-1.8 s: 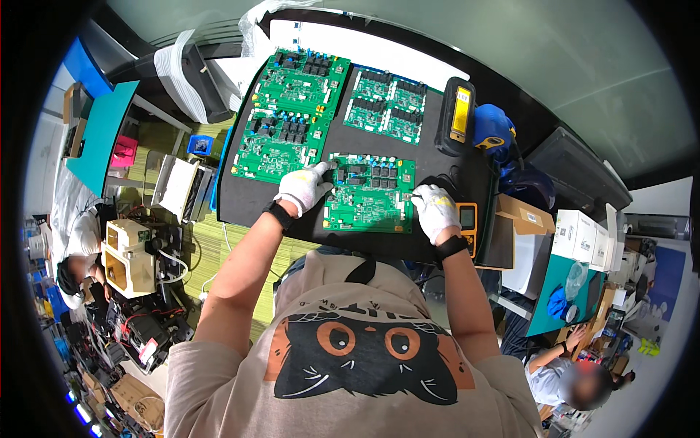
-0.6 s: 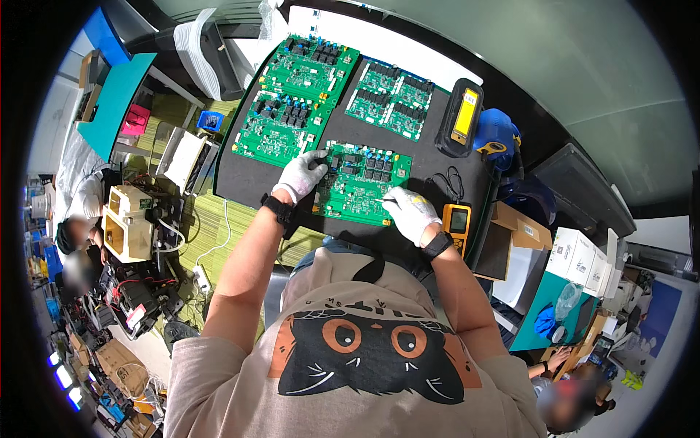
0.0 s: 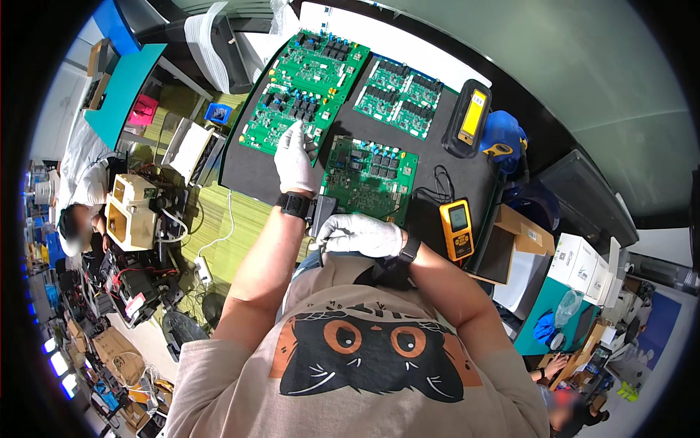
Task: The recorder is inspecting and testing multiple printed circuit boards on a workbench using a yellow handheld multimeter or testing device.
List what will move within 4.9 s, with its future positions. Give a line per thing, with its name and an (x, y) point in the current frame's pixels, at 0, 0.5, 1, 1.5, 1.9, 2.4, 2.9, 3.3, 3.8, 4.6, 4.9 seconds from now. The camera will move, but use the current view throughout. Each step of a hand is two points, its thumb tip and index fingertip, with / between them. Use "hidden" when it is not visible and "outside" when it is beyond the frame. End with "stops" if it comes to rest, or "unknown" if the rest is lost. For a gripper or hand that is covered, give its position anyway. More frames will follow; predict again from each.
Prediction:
thin black probe tool: (337, 233) (342, 252) (393, 207) (411, 193) (401, 196) hidden hidden hidden hidden hidden hidden
left hand: (301, 125)/(306, 125) (337, 137)/(343, 131) (315, 156)/(319, 151) (330, 190)/(318, 186) stops
right hand: (327, 248)/(319, 245) (333, 266)/(328, 261) (390, 213)/(390, 209) (411, 197)/(412, 191) (393, 211)/(393, 207) stops

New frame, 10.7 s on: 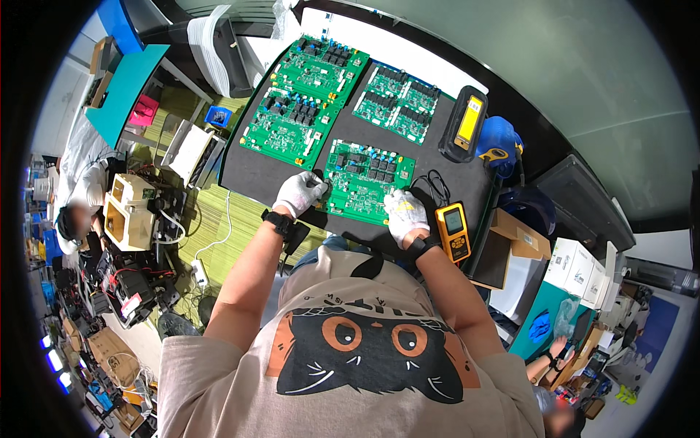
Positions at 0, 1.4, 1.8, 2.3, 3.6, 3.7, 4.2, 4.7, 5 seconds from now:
thin black probe tool: hidden hidden (395, 198) (396, 199) (396, 198) (395, 200) (382, 212) stops
right hand: (389, 206)/(388, 204) (391, 207)/(392, 205) (395, 209)/(394, 205) (398, 214)/(394, 207) (392, 212)/(392, 210) (390, 213)/(392, 212) (381, 213)/(387, 216) stops

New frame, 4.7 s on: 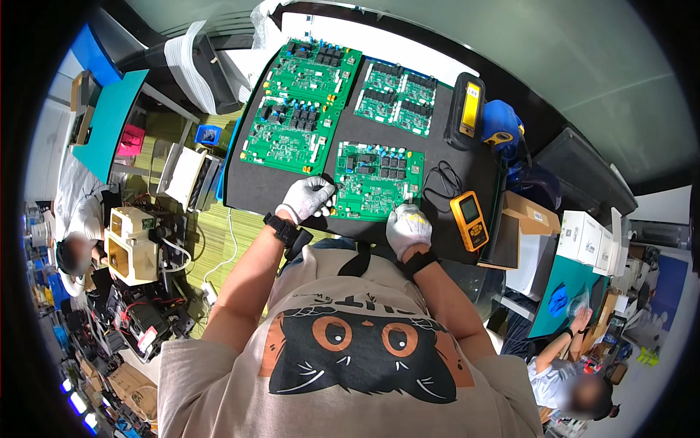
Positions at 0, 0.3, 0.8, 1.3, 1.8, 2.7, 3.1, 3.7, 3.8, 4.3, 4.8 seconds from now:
thin black probe tool: (394, 212) (394, 213) (394, 212) (392, 211) (389, 215) (380, 206) (378, 205) (372, 208) (372, 207) (369, 213) (367, 213)
right hand: (393, 213)/(400, 214) (393, 212)/(400, 215) (394, 212)/(400, 214) (389, 214)/(394, 211) (388, 218)/(392, 215) (378, 210)/(382, 207) (377, 209)/(380, 206) (373, 210)/(377, 208) (373, 210)/(377, 207) (372, 217)/(375, 214) (369, 216)/(372, 214)

